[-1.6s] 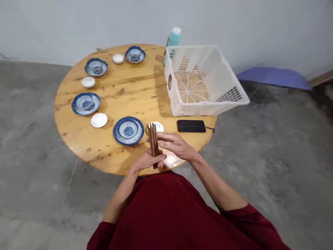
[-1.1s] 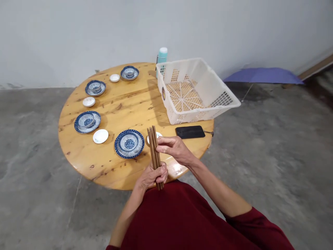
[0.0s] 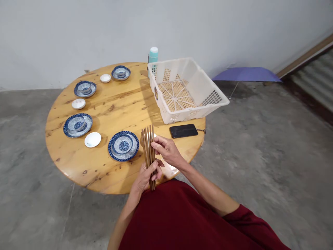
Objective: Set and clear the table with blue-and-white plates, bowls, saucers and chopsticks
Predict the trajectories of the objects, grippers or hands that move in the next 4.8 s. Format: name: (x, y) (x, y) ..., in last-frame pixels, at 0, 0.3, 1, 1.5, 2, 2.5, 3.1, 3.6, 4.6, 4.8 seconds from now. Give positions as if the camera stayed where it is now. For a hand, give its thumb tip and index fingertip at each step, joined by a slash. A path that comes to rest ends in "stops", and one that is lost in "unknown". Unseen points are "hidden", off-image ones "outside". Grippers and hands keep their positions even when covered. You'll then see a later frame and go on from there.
bunch of wooden chopsticks: (149, 157) (145, 157) (122, 174) (121, 174) (120, 171) (119, 173) (118, 172) (118, 172) (121, 173) (123, 173)
pair of wooden chopsticks: hidden (153, 148) (151, 144) stops
left hand: (157, 162)/(163, 167) (156, 157)/(160, 159) (134, 170)/(137, 168) (131, 169)/(135, 167) (132, 168)/(135, 167) (130, 169)/(134, 168) (129, 169)/(133, 168) (130, 169)/(133, 168) (131, 171)/(135, 169) (132, 170)/(136, 168)

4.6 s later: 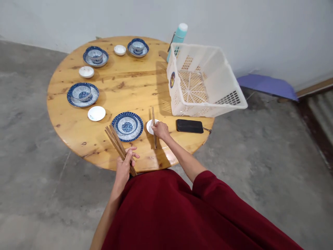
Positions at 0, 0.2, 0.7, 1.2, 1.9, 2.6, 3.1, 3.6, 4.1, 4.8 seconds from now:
bunch of wooden chopsticks: (121, 150) (123, 150) (126, 147) (127, 150) (120, 152) (89, 164) (101, 161) (108, 172) (116, 190) (79, 201)
pair of wooden chopsticks: hidden hidden hidden hidden (130, 146) (133, 146) (128, 145) (124, 144) (124, 156) (93, 167)
left hand: (132, 150)/(135, 149) (133, 150)/(136, 149) (136, 148)/(142, 148) (138, 152)/(147, 154) (129, 150)/(139, 149) (102, 160)/(111, 156) (110, 158)/(118, 153) (119, 166)/(125, 164) (126, 181)/(132, 179) (93, 194)/(103, 191)
right hand: (153, 127)/(154, 129) (153, 127)/(154, 129) (140, 127)/(139, 128) (124, 138)/(129, 141) (128, 138)/(135, 143) (134, 147)/(133, 150) (129, 139)/(132, 145) (123, 136)/(128, 141) (121, 145)/(126, 149) (88, 153)/(96, 156)

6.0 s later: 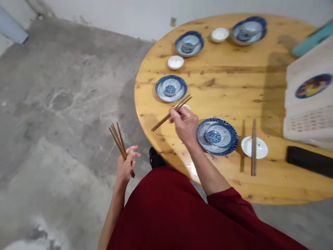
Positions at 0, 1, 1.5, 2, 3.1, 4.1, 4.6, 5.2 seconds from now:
bunch of wooden chopsticks: (122, 150) (147, 103) (144, 89) (149, 85) (152, 87) (151, 89) (157, 93) (161, 102)
pair of wooden chopsticks: (172, 113) (163, 109) (176, 87) (178, 83) (158, 91) (156, 95) (161, 101) (178, 107)
left hand: (133, 149)/(137, 148) (157, 106)/(158, 112) (150, 91)/(155, 94) (154, 88)/(158, 95) (156, 89)/(155, 103) (155, 92)/(152, 102) (161, 95)/(160, 107) (164, 108)/(164, 113)
right hand: (170, 112)/(170, 119) (167, 105)/(163, 106) (181, 73)/(175, 82) (187, 63)/(179, 76) (158, 75)/(157, 85) (156, 81)/(156, 89) (170, 84)/(169, 93) (187, 96)/(188, 99)

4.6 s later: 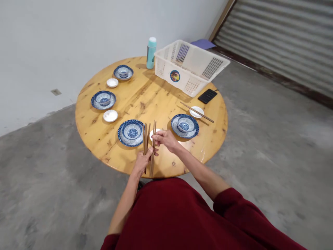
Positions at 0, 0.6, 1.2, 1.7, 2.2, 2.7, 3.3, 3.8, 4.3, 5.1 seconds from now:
bunch of wooden chopsticks: (146, 148) (149, 149) (150, 148) (150, 149) (151, 149) (150, 149) (147, 149) (144, 149) (144, 152) (141, 153)
pair of wooden chopsticks: (153, 149) (157, 137) stops
right hand: (151, 135)/(156, 139) (155, 127)/(159, 127) (157, 125)/(159, 127) (157, 125)/(159, 127) (157, 124)/(160, 127) (157, 123)/(160, 127) (161, 126)/(159, 128) (145, 137)/(143, 138) (143, 139)/(146, 143) (145, 140)/(152, 147)

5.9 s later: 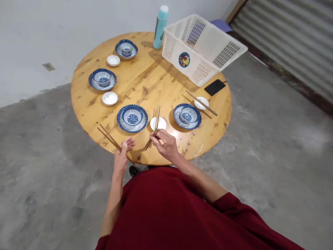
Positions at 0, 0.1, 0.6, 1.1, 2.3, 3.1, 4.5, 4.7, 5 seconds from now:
bunch of wooden chopsticks: (117, 145) (116, 147) (99, 172) (61, 232) (32, 139) (66, 103) (89, 98) stops
pair of wooden chopsticks: (151, 140) (151, 140) (149, 142) (120, 147) (65, 127) (93, 102) (111, 100) stops
left hand: (126, 141)/(131, 138) (125, 143)/(131, 140) (104, 164)/(111, 159) (66, 217)/(76, 207) (39, 136)/(53, 144) (65, 106)/(70, 114) (91, 100)/(92, 106) (91, 100)/(92, 106) (93, 98)/(93, 106)
right hand: (152, 137)/(151, 141) (152, 138)/(151, 143) (149, 142)/(148, 147) (117, 149)/(115, 154) (61, 112)/(66, 119) (92, 89)/(97, 95) (115, 88)/(116, 92) stops

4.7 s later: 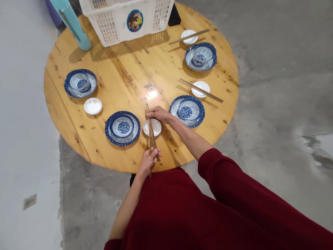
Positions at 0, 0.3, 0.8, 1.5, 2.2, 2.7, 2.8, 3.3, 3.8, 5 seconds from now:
bunch of wooden chopsticks: (150, 151) (148, 150) (137, 151) (143, 156) (102, 149) (78, 158) (77, 161) (71, 162) (65, 147) (77, 116)
left hand: (159, 148)/(160, 152) (155, 146)/(158, 151) (144, 149)/(147, 151) (154, 157)/(159, 162) (78, 180)/(89, 166) (67, 189)/(80, 177) (64, 190)/(78, 178) (58, 193)/(72, 182) (63, 169)/(74, 163) (64, 131)/(71, 138)
right hand: (146, 117)/(149, 118) (146, 115)/(150, 118) (157, 110)/(158, 116) (138, 147)/(144, 152) (98, 146)/(101, 148) (76, 158)/(85, 163) (75, 159)/(83, 163) (69, 160)/(78, 165) (51, 141)/(62, 145) (77, 105)/(83, 111)

